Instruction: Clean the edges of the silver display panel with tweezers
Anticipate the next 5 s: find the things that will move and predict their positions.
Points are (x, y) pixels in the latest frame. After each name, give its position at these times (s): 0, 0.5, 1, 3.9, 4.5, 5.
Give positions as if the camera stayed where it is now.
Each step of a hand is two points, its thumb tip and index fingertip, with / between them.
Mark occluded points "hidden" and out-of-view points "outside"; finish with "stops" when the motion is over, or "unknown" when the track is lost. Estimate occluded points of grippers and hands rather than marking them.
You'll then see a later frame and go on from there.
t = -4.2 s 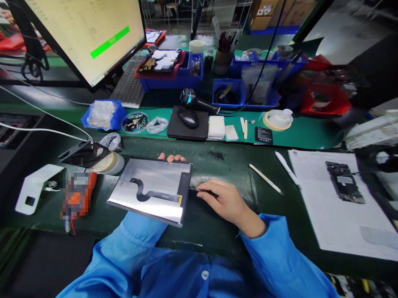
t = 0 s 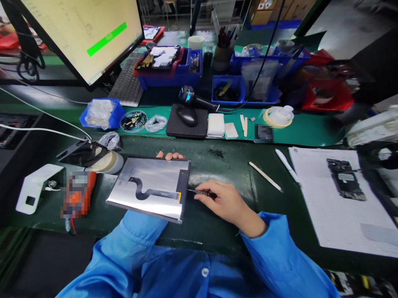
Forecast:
left hand: (153, 157)/(161, 159) (155, 157)/(160, 159) (156, 155)/(162, 159) (157, 153)/(169, 157) stops

